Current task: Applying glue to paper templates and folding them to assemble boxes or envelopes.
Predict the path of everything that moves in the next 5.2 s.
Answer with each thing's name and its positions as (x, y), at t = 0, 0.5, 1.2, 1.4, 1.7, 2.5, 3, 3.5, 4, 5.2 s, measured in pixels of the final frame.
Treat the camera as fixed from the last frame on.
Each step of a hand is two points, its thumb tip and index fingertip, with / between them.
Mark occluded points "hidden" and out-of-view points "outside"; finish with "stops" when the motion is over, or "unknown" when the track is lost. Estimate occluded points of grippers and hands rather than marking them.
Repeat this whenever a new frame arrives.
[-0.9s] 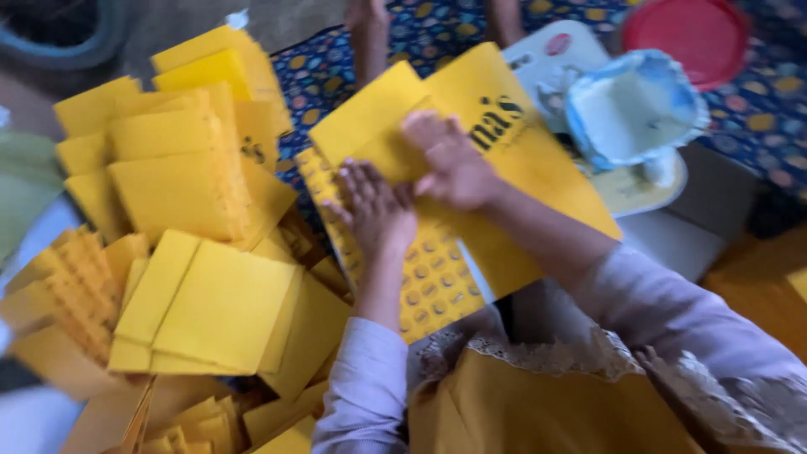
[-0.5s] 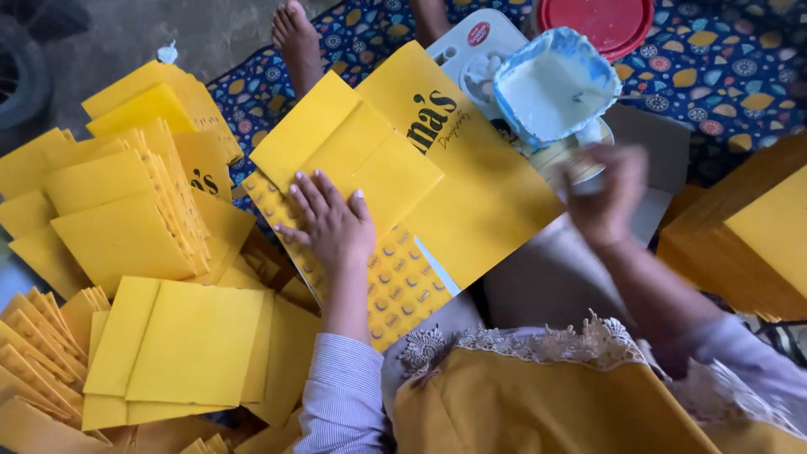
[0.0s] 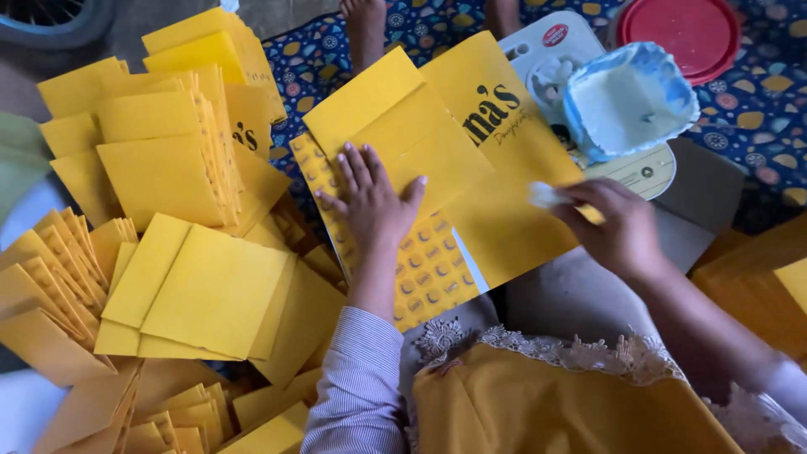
small white cloth wad: (546, 195) (432, 93) (395, 112) (385, 117) (404, 146) (391, 160) (632, 186) (632, 170) (642, 172) (642, 172)
left hand: (419, 175)/(364, 146) (420, 177)/(361, 148) (423, 184)/(353, 141) (423, 179)/(350, 144) (426, 179)/(352, 143) (424, 186)/(328, 152) (418, 181)/(334, 149) (419, 184)/(336, 150) (419, 184)/(336, 151) (417, 183)/(376, 146)
right hand: (561, 208)/(566, 187) (452, 95)/(447, 91) (390, 163)/(395, 153) (394, 132)/(393, 113) (411, 153)/(415, 146) (409, 155)/(405, 145) (667, 186)/(715, 168) (656, 183)/(685, 169) (671, 187)/(677, 171) (362, 200)/(352, 137)

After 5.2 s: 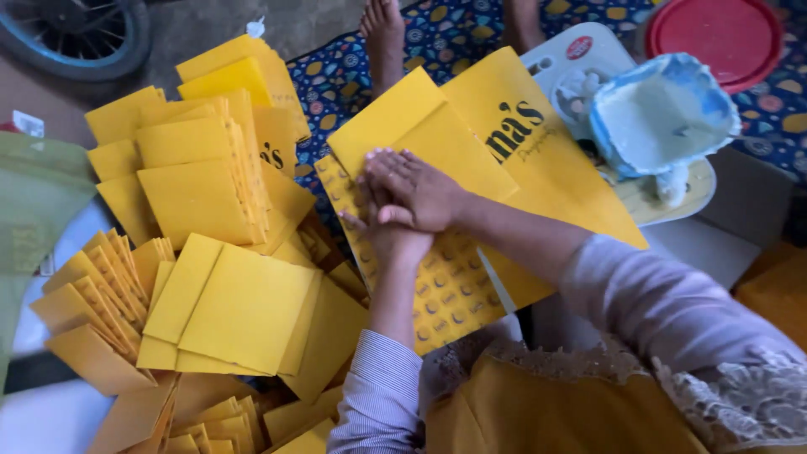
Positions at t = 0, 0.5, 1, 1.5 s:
left hand: (436, 198)/(395, 163) (437, 196)/(383, 167) (399, 189)/(355, 173) (389, 189)/(351, 171)
right hand: (382, 217)/(371, 155) (412, 180)/(408, 109) (429, 128)/(419, 89) (402, 162)/(404, 109)

